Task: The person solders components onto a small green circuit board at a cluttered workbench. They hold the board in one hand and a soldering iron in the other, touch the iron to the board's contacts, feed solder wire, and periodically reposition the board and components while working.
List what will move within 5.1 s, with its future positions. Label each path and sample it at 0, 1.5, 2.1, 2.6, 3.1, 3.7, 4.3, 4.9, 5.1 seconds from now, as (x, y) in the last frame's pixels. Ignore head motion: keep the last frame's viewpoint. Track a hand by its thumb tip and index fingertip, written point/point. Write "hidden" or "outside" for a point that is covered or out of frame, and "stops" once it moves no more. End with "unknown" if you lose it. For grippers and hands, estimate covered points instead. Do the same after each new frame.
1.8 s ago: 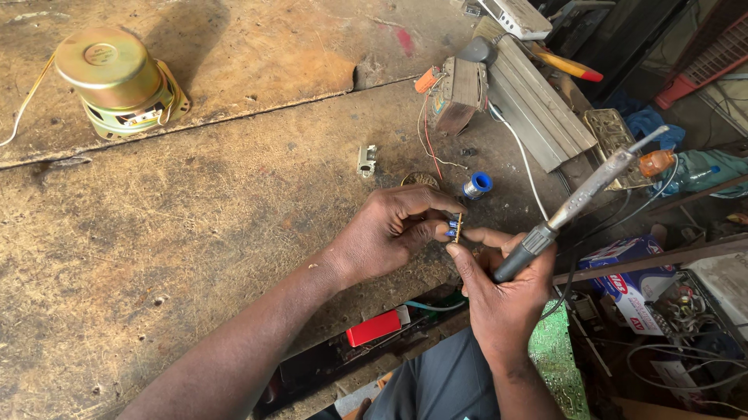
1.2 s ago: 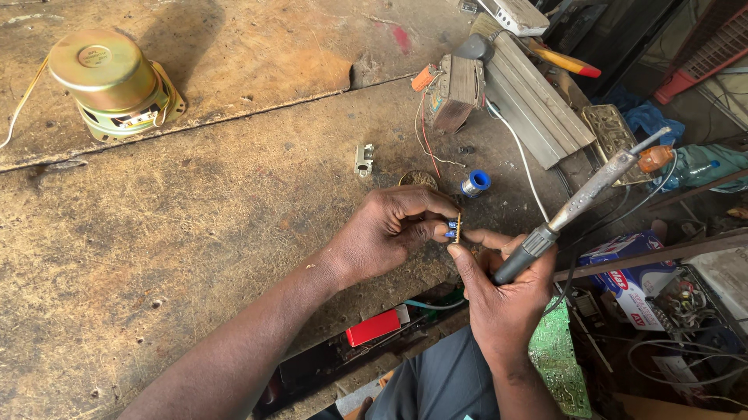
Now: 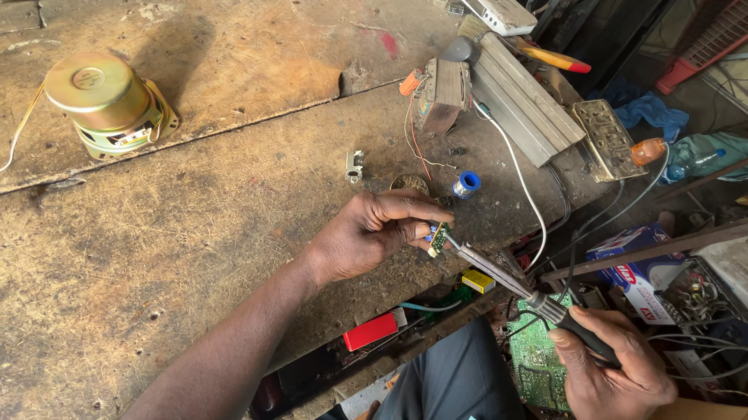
soldering iron with black handle: (524, 292) (523, 295) (521, 295) (520, 295) (512, 295) (509, 292) (507, 286) stops
small green and brown circuit board: (438, 238) (437, 240) (437, 241) (435, 242) (433, 240) (430, 239) (428, 240) (424, 242) (421, 243)
left hand: (426, 235)/(452, 220) (426, 241)/(454, 226) (424, 239)/(455, 227) (416, 246)/(455, 227) (415, 245)/(453, 225) (408, 247)/(451, 224) (406, 246)/(449, 225) (391, 249)/(448, 230) (395, 248)/(445, 229)
right hand: (556, 330)/(572, 313) (560, 324)/(570, 307) (560, 325)/(569, 308) (552, 328)/(573, 306) (542, 328)/(557, 308) (539, 323)/(555, 303) (538, 314)/(550, 294) (537, 313)/(547, 292) (534, 312)/(543, 291)

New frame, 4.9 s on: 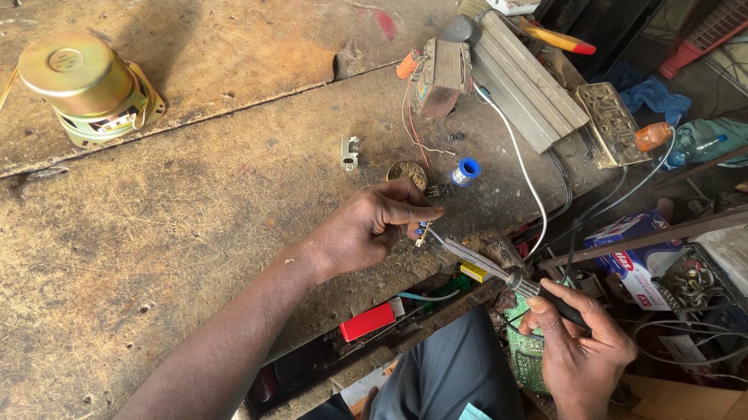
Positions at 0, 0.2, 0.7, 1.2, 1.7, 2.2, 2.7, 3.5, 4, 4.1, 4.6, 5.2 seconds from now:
soldering iron with black handle: (505, 276) (501, 275) (496, 277) (494, 278) (490, 281) (608, 227) (513, 187) (523, 194) (521, 200) (523, 202) (544, 201) (532, 209)
small green and brown circuit board: (422, 232) (419, 233) (414, 237) (417, 234) (416, 236) (428, 235) (433, 241) (433, 232) (431, 233) (430, 233) (440, 231) (424, 218)
left hand: (388, 239)/(446, 219) (392, 238)/(443, 218) (398, 243)/(433, 218) (406, 236)/(437, 215) (411, 235)/(427, 218) (416, 235)/(436, 217) (418, 238)/(441, 222) (422, 235)/(435, 219) (420, 236)/(425, 224) (421, 235)/(428, 223) (433, 234)/(443, 220) (422, 212)/(430, 205)
right hand: (537, 303)/(547, 281) (533, 302)/(543, 280) (526, 304)/(535, 283) (526, 307)/(536, 285) (519, 307)/(530, 287) (619, 295)/(585, 270) (444, 263)/(478, 237) (431, 252)/(464, 222) (427, 252)/(457, 232) (428, 251)/(466, 240) (440, 247)/(481, 241) (514, 255)/(511, 235)

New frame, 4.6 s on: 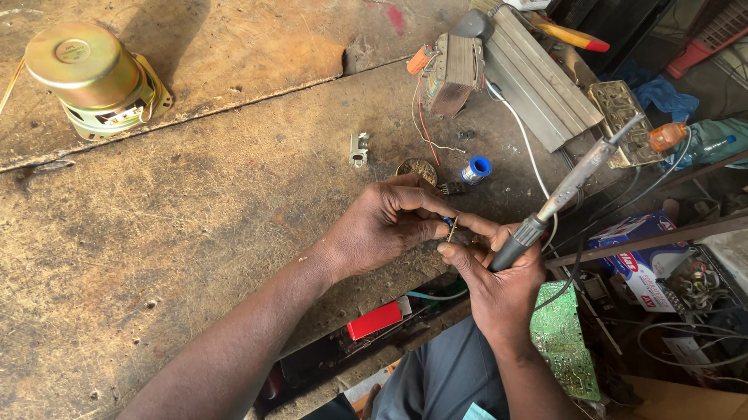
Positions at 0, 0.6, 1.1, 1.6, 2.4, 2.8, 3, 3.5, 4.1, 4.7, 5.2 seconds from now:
soldering iron with black handle: (560, 199) (546, 208) (523, 262) (504, 259) (499, 259) (497, 258) (495, 258) (493, 260) (532, 254) (537, 248) (545, 244)
small green and brown circuit board: (451, 229) (436, 216) (424, 211) (417, 211) (418, 214) (419, 212) (419, 211) (418, 209) (401, 215) (385, 221) (385, 221)
left hand: (445, 232)/(455, 218) (434, 209)/(442, 202) (425, 191)/(439, 198) (427, 176)/(432, 209) (428, 179)/(430, 209) (434, 188)/(425, 203) (433, 193)/(423, 201) (432, 191)/(406, 202) (435, 216)/(398, 202) (411, 180)/(378, 179) (401, 168)/(379, 163)
right hand: (450, 245)/(494, 240) (526, 255)/(523, 234) (568, 290)/(563, 276) (550, 286)/(541, 270) (543, 285)/(537, 270) (539, 281)/(531, 268) (537, 279)/(530, 267) (535, 281)/(527, 268) (573, 279)/(565, 277) (581, 278)/(573, 276) (588, 280)/(579, 286)

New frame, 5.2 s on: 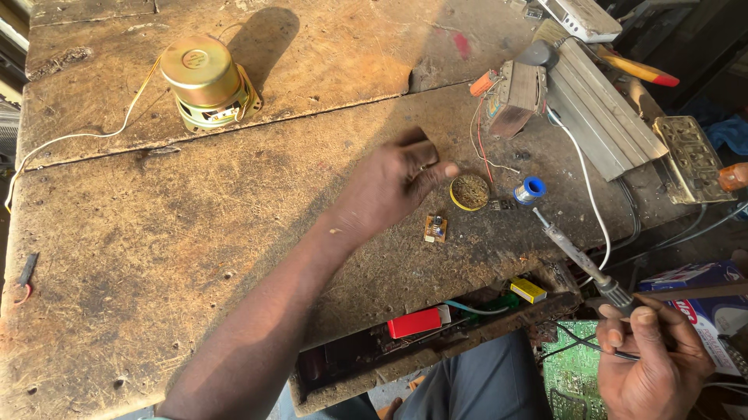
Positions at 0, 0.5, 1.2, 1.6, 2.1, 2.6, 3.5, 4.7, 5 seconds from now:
soldering iron with black handle: (595, 273) (588, 281) (562, 286) (558, 289) (556, 287) (560, 290) (545, 295) (553, 297) (553, 297)
small green and brown circuit board: (436, 229) (437, 227) (477, 213) (482, 220) (487, 222) (487, 218) (478, 220) (490, 214) (490, 215)
left hand: (457, 180)/(435, 174) (434, 258)/(453, 220) (453, 226)/(485, 200) (465, 235)/(478, 222) (471, 235)/(483, 227) (476, 240)/(483, 225) (474, 244)/(472, 227) (481, 237)/(493, 218) (483, 236)/(497, 218)
right hand: (640, 315)/(629, 320) (636, 322)/(628, 322) (605, 323)/(601, 313) (599, 322)/(596, 313) (594, 322)/(593, 311) (594, 326)/(603, 316) (568, 337)/(595, 323) (570, 337)/(600, 327) (573, 340)/(602, 328)

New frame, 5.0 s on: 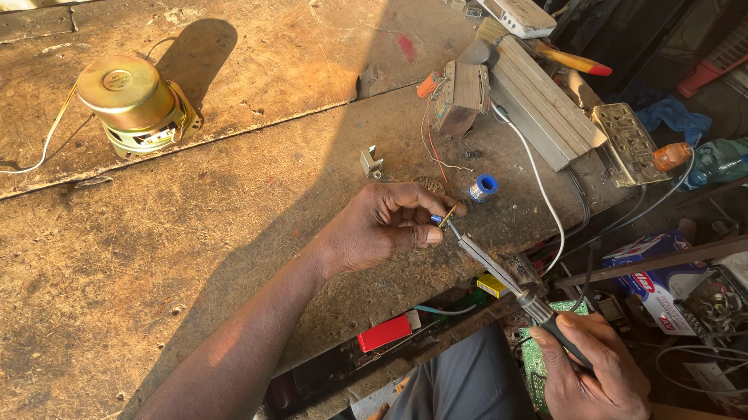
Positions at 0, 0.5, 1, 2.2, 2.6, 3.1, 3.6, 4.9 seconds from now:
tiny blue capacitor: (436, 218) (434, 220) (429, 225) hidden (358, 204) stops
left hand: (441, 239)/(454, 219) (438, 236)/(450, 220) (436, 239)/(433, 229) (430, 231)/(444, 219) (433, 233)/(452, 219) stops
right hand: (539, 331)/(564, 317) (533, 331)/(557, 316) (528, 328)/(549, 314) (552, 324)/(566, 311) (555, 322)/(566, 307) (553, 323)/(562, 308) (547, 324)/(564, 309) (544, 306)/(540, 293)

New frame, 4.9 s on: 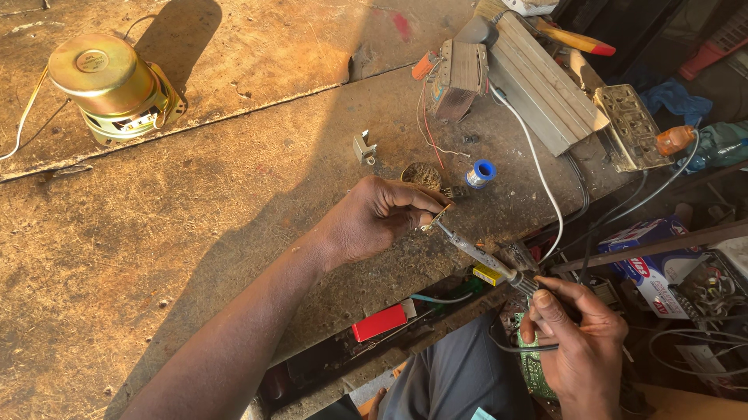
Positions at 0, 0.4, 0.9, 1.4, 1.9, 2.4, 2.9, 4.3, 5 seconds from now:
soldering iron with black handle: (510, 274) (512, 274) (509, 275) (507, 274) (511, 271) (511, 269) (632, 229) (581, 167) (581, 167)
small green and brown circuit board: (436, 217) (434, 219) (434, 218) (433, 216) (434, 212) (430, 216) (432, 206) (437, 194) (440, 201)
left hand: (429, 220)/(446, 212) (423, 223)/(444, 213) (423, 230)/(435, 214) (426, 231)/(418, 216) (423, 224)/(434, 209) (418, 222)/(431, 210) (426, 213)/(431, 197) (422, 213)/(429, 194) (413, 217)/(426, 197)
right hand: (541, 294)/(538, 281) (546, 301)/(555, 282) (539, 303)/(552, 284) (537, 301)/(550, 283) (540, 296)/(549, 277) (539, 295)/(548, 276) (650, 260)/(659, 252) (424, 218)/(444, 173) (433, 213)/(451, 182)

